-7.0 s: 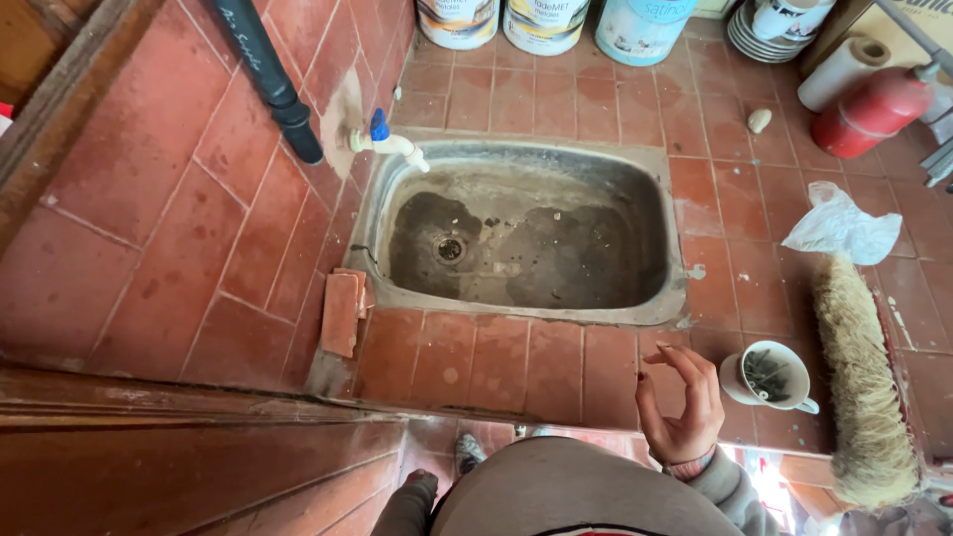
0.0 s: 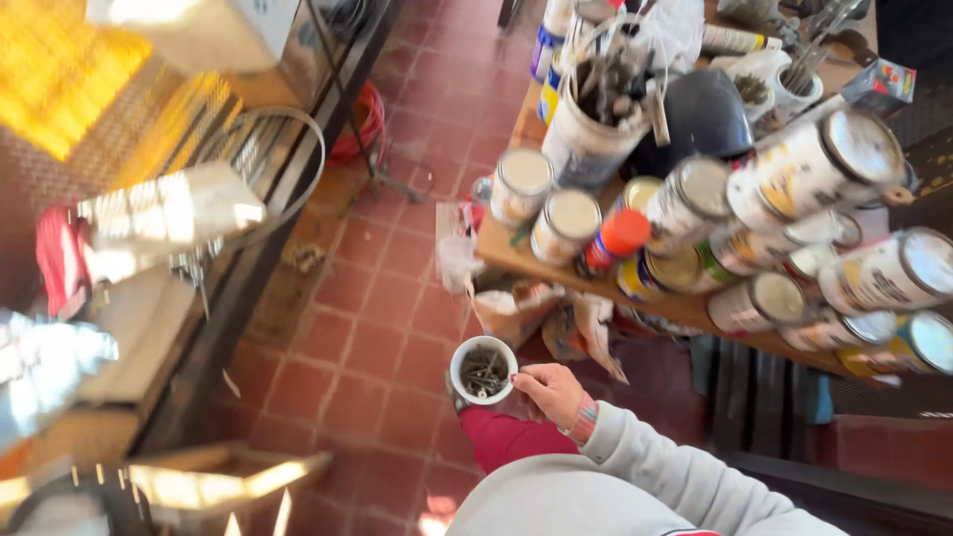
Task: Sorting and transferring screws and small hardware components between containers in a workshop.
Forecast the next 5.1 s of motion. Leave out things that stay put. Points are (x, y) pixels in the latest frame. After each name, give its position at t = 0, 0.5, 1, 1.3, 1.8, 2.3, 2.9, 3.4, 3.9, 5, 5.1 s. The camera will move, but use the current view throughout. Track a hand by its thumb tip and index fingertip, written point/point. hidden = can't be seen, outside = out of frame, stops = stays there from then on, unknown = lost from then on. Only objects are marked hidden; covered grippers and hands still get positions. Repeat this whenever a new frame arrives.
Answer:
white mug of screws: (484, 371) (468, 161) (534, 71) (554, 52) (630, 54) (679, 38) outside outside outside outside outside
right hand: (517, 377)/(524, 402) (494, 168)/(494, 186) (549, 85)/(544, 102) (569, 65)/(561, 78) (631, 82)/(628, 97) (681, 70)/(671, 80) outside/(669, 6) outside outside outside outside

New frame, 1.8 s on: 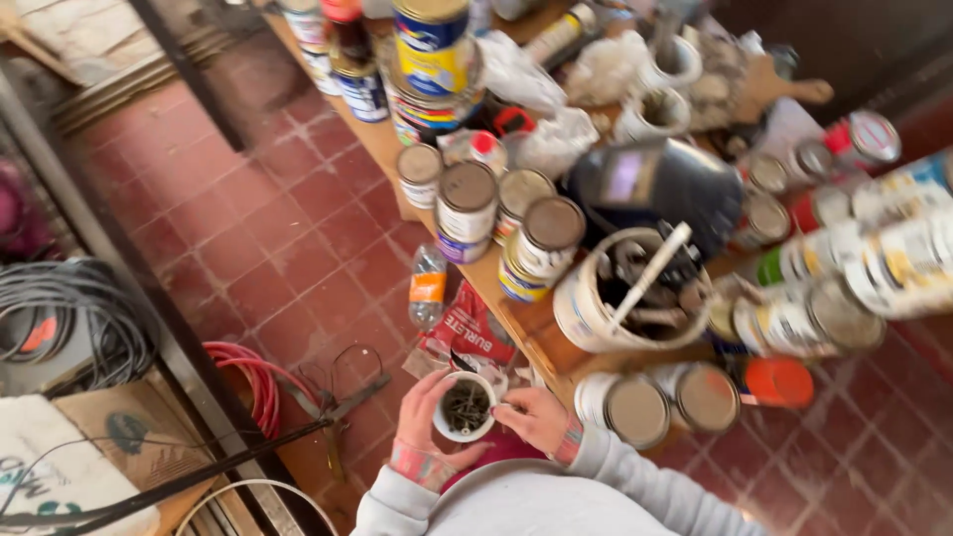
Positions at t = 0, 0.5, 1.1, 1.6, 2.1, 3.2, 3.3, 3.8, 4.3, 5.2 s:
white mug of screws: (463, 406) (459, 256) (327, 123) outside outside outside outside outside outside outside
left hand: (483, 439)/(449, 377) (458, 271)/(436, 210) (301, 120)/(290, 67) outside outside outside outside outside outside outside
right hand: (495, 412)/(509, 424) (495, 269)/(498, 290) (372, 146)/(376, 165) (234, 2)/(240, 19) outside outside outside outside outside outside

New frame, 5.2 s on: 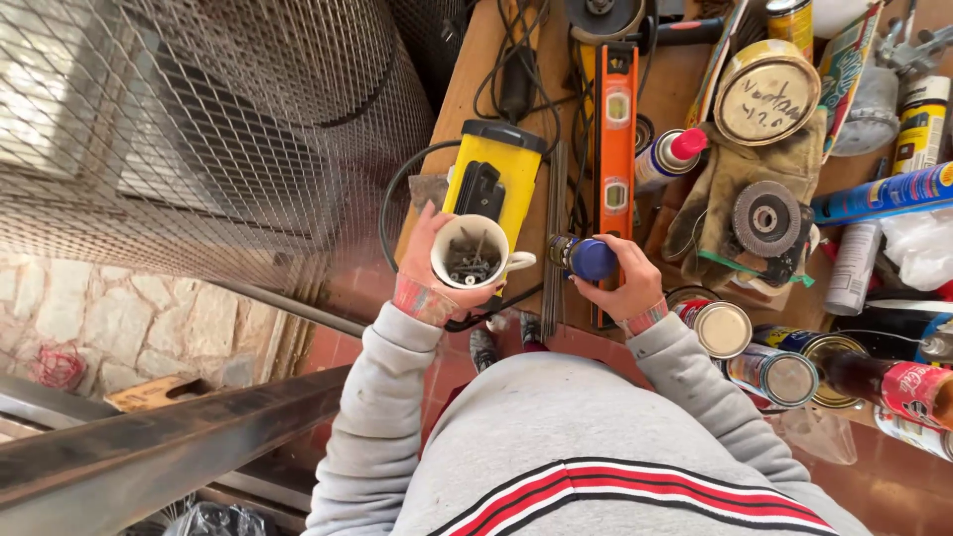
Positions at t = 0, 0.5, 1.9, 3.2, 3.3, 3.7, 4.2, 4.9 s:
white mug of screws: (471, 255) (519, 139) (576, 287) (550, 277) (549, 276) (542, 270) (547, 269) (526, 264)
brown glass jar with blue label: (573, 255) (579, 251) (622, 368) (657, 388) (661, 384) (643, 345) (639, 337) (578, 343)
blue jar lid: (593, 261) (600, 259) (642, 382) (679, 406) (684, 403) (669, 360) (668, 349) (612, 344)
left hand: (498, 285)/(463, 218) (545, 168)/(505, 107) (600, 305)/(560, 256) (588, 291)/(524, 266) (589, 287)/(525, 263) (583, 270)/(526, 257) (586, 275)/(529, 266) (588, 379)/(569, 322)
right hand: (577, 275)/(599, 235) (584, 275)/(605, 232) (629, 396)/(654, 360) (663, 420)/(697, 385) (668, 416)/(701, 378) (665, 381)/(679, 330) (665, 375)/(670, 323) (594, 374)/(609, 335)

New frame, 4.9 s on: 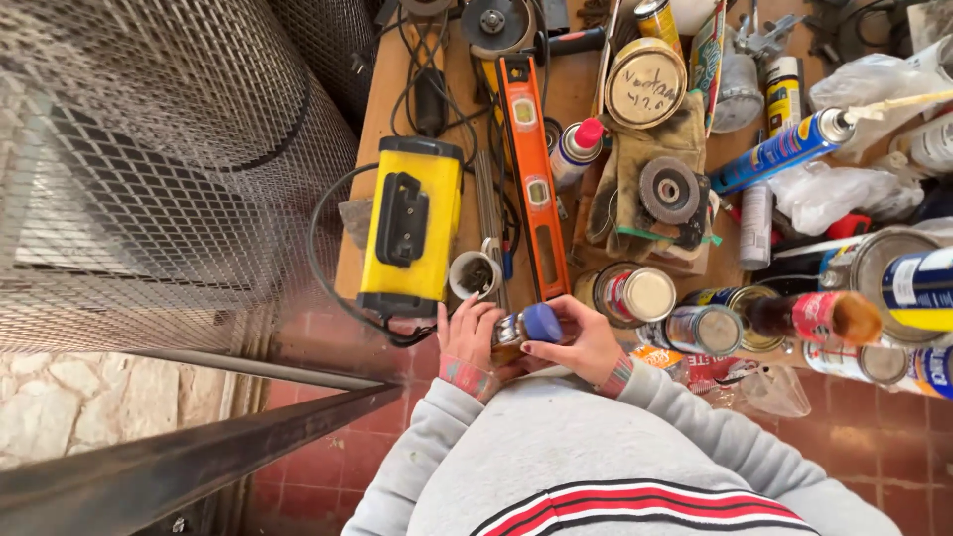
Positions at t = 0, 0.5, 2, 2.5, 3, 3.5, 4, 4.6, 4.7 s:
white mug of screws: (475, 275) (475, 275) (475, 275) (475, 275) (475, 275) (475, 275) (475, 275) (478, 274) (502, 264)
brown glass jar with blue label: (514, 331) (471, 411) (389, 383) (408, 378) (392, 366) (399, 357) (399, 363) stops
blue jar lid: (542, 323) (482, 451) (597, 320) (572, 340) stops
left hand: (528, 362)/(498, 309) (487, 426)/(469, 384) (430, 392)/(419, 376) (432, 386)/(393, 366) (415, 378)/(377, 354) (415, 375)/(380, 345) (414, 378)/(379, 349) stops
right hand: (528, 353)/(537, 314) (479, 434)/(490, 388) (606, 332)/(605, 282) (461, 285)/(468, 279) (464, 286)/(474, 280) (459, 290)/(453, 276) (456, 283)/(452, 273) (487, 274)/(494, 273) (513, 271)/(511, 275)

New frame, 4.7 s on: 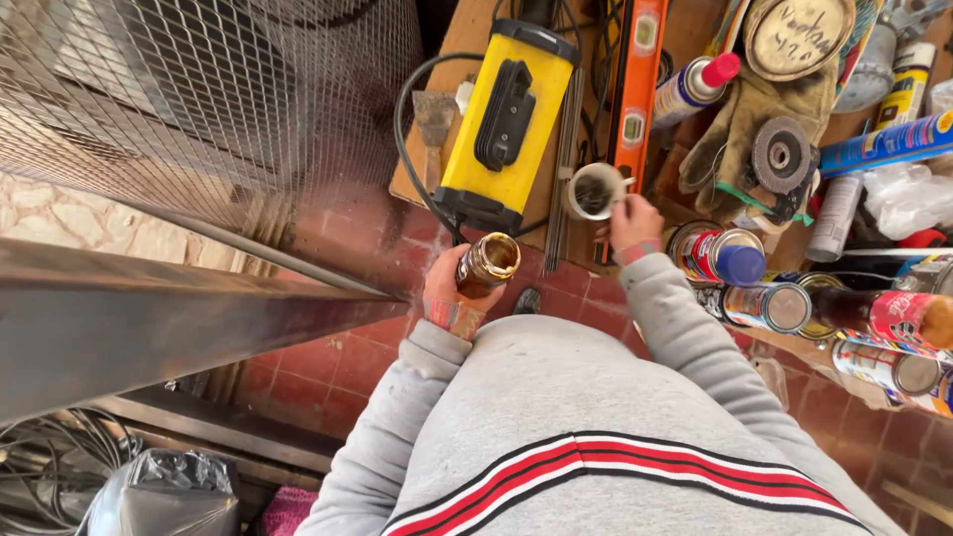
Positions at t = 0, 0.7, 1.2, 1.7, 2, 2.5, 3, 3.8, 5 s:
white mug of screws: (596, 192) (649, 246) (613, 248) (589, 235) (581, 233) stops
brown glass jar with blue label: (487, 265) (598, 313) (568, 310) (535, 302) (529, 298) (529, 278) (526, 275) (528, 279) (543, 262)
bundle of welding rods: (564, 156) (564, 156) (584, 171) (568, 166) stops
left hand: (502, 286)/(473, 249) (591, 340)/(602, 294) (555, 336)/(566, 295) (537, 329)/(534, 284) (530, 322)/(524, 275) (535, 301)/(521, 260) (535, 298)/(521, 255) (537, 296)/(524, 256) (558, 284)/(538, 242)
right hand: (612, 201)/(606, 205) (670, 261)/(663, 258) (638, 254)/(629, 251) (606, 233)/(613, 227) (575, 243)/(578, 236) (633, 231)/(626, 228) (598, 243)/(600, 232) (583, 240)/(584, 232) (564, 221)/(576, 225)

